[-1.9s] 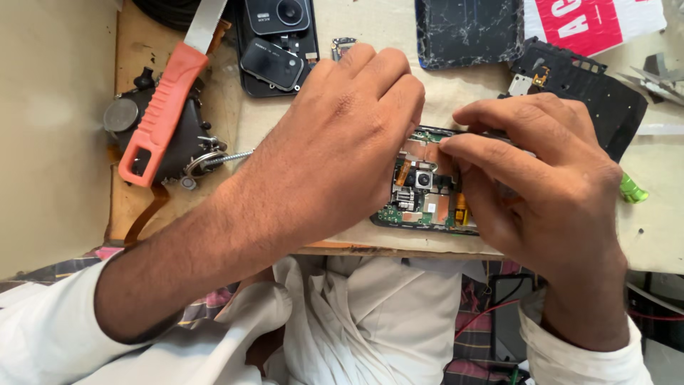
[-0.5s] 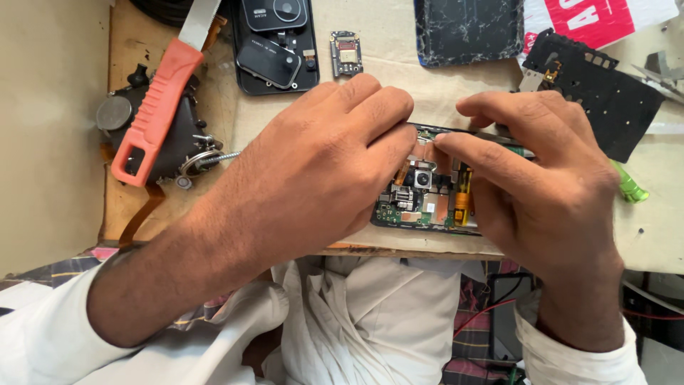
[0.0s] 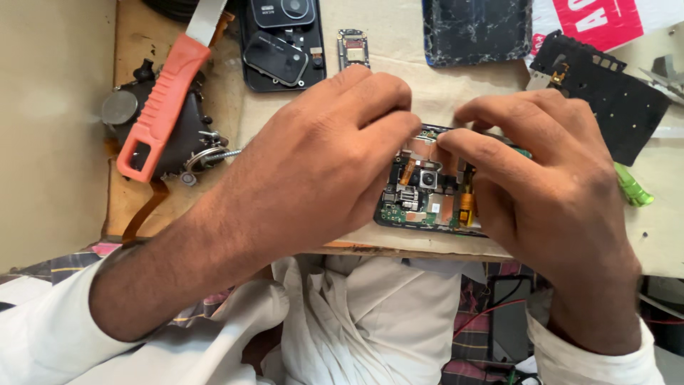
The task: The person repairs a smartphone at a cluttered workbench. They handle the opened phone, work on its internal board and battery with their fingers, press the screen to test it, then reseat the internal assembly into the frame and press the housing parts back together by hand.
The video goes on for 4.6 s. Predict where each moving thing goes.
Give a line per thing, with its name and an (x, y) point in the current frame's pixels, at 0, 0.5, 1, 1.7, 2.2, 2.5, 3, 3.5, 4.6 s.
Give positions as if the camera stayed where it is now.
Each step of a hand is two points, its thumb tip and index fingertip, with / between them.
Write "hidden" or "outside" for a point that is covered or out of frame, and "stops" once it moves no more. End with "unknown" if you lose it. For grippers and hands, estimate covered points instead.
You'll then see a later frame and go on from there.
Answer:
opened black smartphone: (468, 182) (454, 164) (445, 153) (451, 163) (471, 157) (476, 152) (478, 146) (457, 136) (436, 120)
left hand: (389, 159)/(408, 134) (371, 144)/(407, 118) (374, 109)/(389, 96) (382, 116)/(380, 110) (401, 110)/(395, 105) (404, 104)/(401, 101) (409, 100)/(410, 96) (392, 94)/(391, 92) (377, 83)/(378, 76)
right hand: (488, 168)/(450, 139) (475, 150)/(437, 115) (468, 134)/(424, 104) (463, 139)/(429, 113) (456, 111)/(443, 98) (458, 110)/(449, 96) (457, 112)/(444, 98) (437, 107)/(424, 90) (423, 80)/(412, 65)

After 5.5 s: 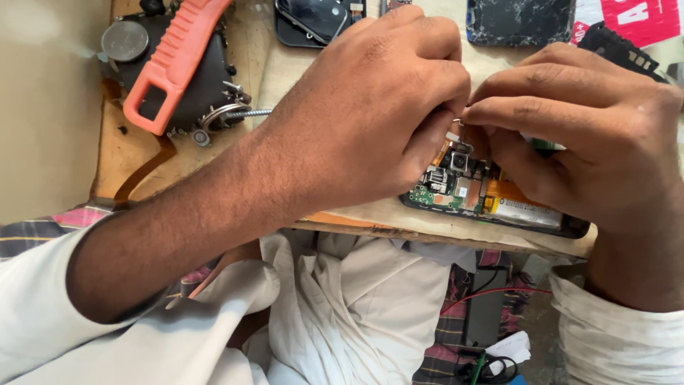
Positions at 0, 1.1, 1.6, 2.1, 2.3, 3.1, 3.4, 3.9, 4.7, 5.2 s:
opened black smartphone: (498, 170) (490, 163) (484, 154) (484, 146) (484, 144) (480, 137) (479, 132) (481, 131) (479, 135) (474, 129)
left hand: (447, 115)/(444, 113) (451, 110)/(435, 102) (428, 95)/(421, 90) (425, 81)/(417, 70) (413, 79)/(416, 77) (408, 82)/(409, 74) (411, 81)/(408, 67) (412, 78)/(423, 50) (404, 77)/(414, 56) (405, 73)/(401, 51)
right hand: (490, 120)/(473, 103) (468, 117)/(461, 99) (482, 104)/(476, 90) (461, 102)/(470, 93) (465, 99)/(473, 92) (469, 96)/(464, 83) (465, 97)/(453, 74) (466, 94)/(448, 78) (445, 96)/(432, 72) (471, 77)/(454, 64)

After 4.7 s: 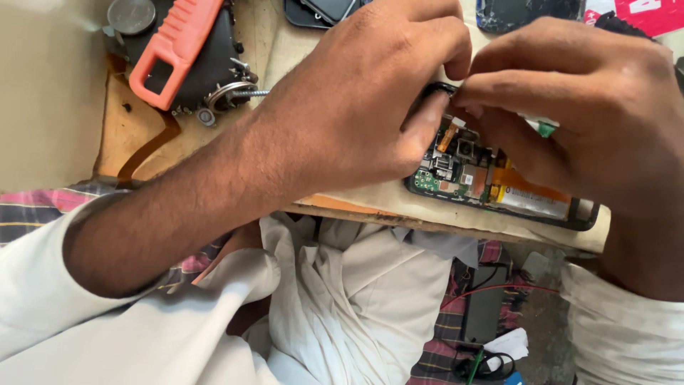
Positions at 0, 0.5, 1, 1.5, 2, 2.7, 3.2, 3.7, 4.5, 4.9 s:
opened black smartphone: (507, 157) (501, 150) (497, 150) (496, 142) (501, 143) (492, 216) (452, 250) (372, 283) (356, 298) (349, 306)
left hand: (429, 93)/(442, 74) (431, 90)/(429, 68) (434, 86)/(428, 73) (424, 81)/(415, 68) (449, 99)/(424, 79) (437, 252)/(418, 264) (365, 275)/(359, 278) (345, 233)/(357, 214) (328, 266)/(337, 238) (310, 280)/(337, 241)
right hand: (471, 114)/(460, 89) (498, 95)/(482, 82) (464, 97)/(459, 78) (474, 78)/(470, 67) (451, 206)/(490, 65) (456, 264)/(460, 193) (520, 281)/(497, 234) (370, 333)/(401, 273) (351, 324)/(375, 265) (356, 320)/(382, 260)

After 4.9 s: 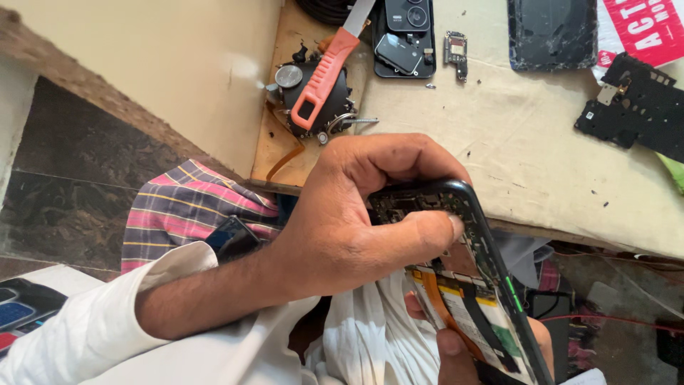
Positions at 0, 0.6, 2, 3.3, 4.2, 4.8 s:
opened black smartphone: (461, 282) (470, 291) (462, 297) (461, 291) (465, 282) (464, 275)
left hand: (448, 230)/(463, 204) (454, 249)/(478, 221) (431, 268)/(459, 238) (433, 246)/(460, 230) (444, 234)/(464, 215) (452, 223)/(461, 209)
right hand: (456, 310)/(474, 257) (460, 301)/(479, 250) (465, 291)/(482, 247) (459, 298)/(477, 258) (458, 303)/(476, 267) (455, 303)/(474, 271)

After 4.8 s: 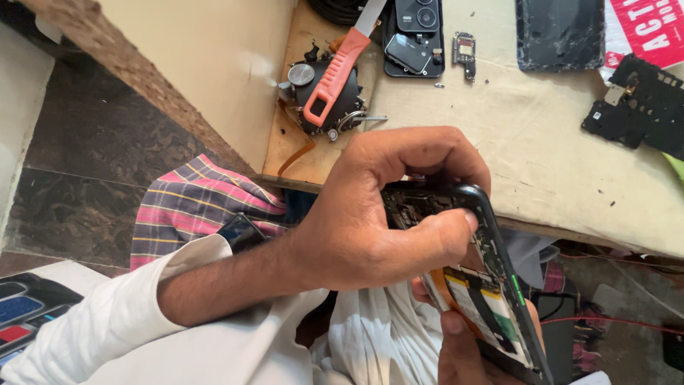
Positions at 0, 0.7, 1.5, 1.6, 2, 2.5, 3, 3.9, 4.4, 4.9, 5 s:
opened black smartphone: (468, 276) (464, 275) (463, 278) (464, 278) (468, 283) (470, 283) (472, 287) (476, 303) stops
left hand: (459, 225)/(467, 211) (450, 226)/(457, 212) (437, 223)/(453, 211) (437, 227)/(452, 214) (436, 236)/(456, 217) (437, 236)/(461, 216) (438, 244)/(463, 220) (453, 271)/(478, 251) (438, 278)/(470, 257) (448, 273)/(471, 252) (447, 274)/(470, 253)
right hand: (459, 304)/(478, 273) (453, 313)/(477, 288) (454, 312)/(482, 287) (455, 312)/(482, 287) (455, 319)/(496, 282) (457, 317)/(492, 287) (457, 321)/(492, 288) (461, 336)/(491, 307) (460, 338)/(495, 309) (461, 335)/(494, 303) (462, 336)/(496, 302)

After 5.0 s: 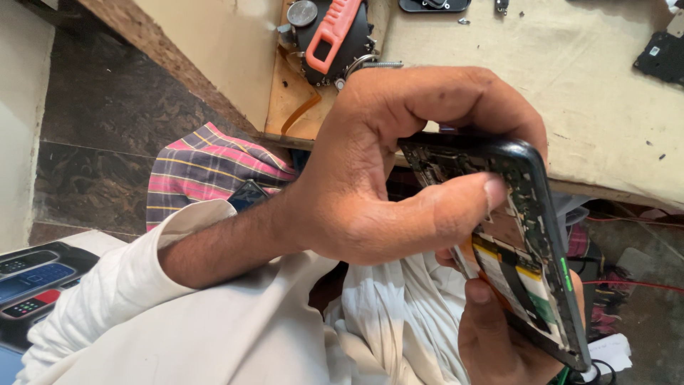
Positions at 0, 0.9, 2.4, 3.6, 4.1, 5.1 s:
opened black smartphone: (499, 245) (506, 244) (500, 245) (502, 211) (496, 208) (627, 190)
left hand: (473, 192)/(502, 170) (474, 196)/(511, 168) (484, 195)/(502, 175) (510, 178)/(503, 116) (508, 171)/(491, 116) (575, 192)/(605, 165)
right hand: (481, 282)/(522, 245) (484, 282)/(526, 246) (479, 284)/(513, 259) (487, 267)/(508, 221) (484, 269)/(502, 223) (593, 302)/(538, 255)

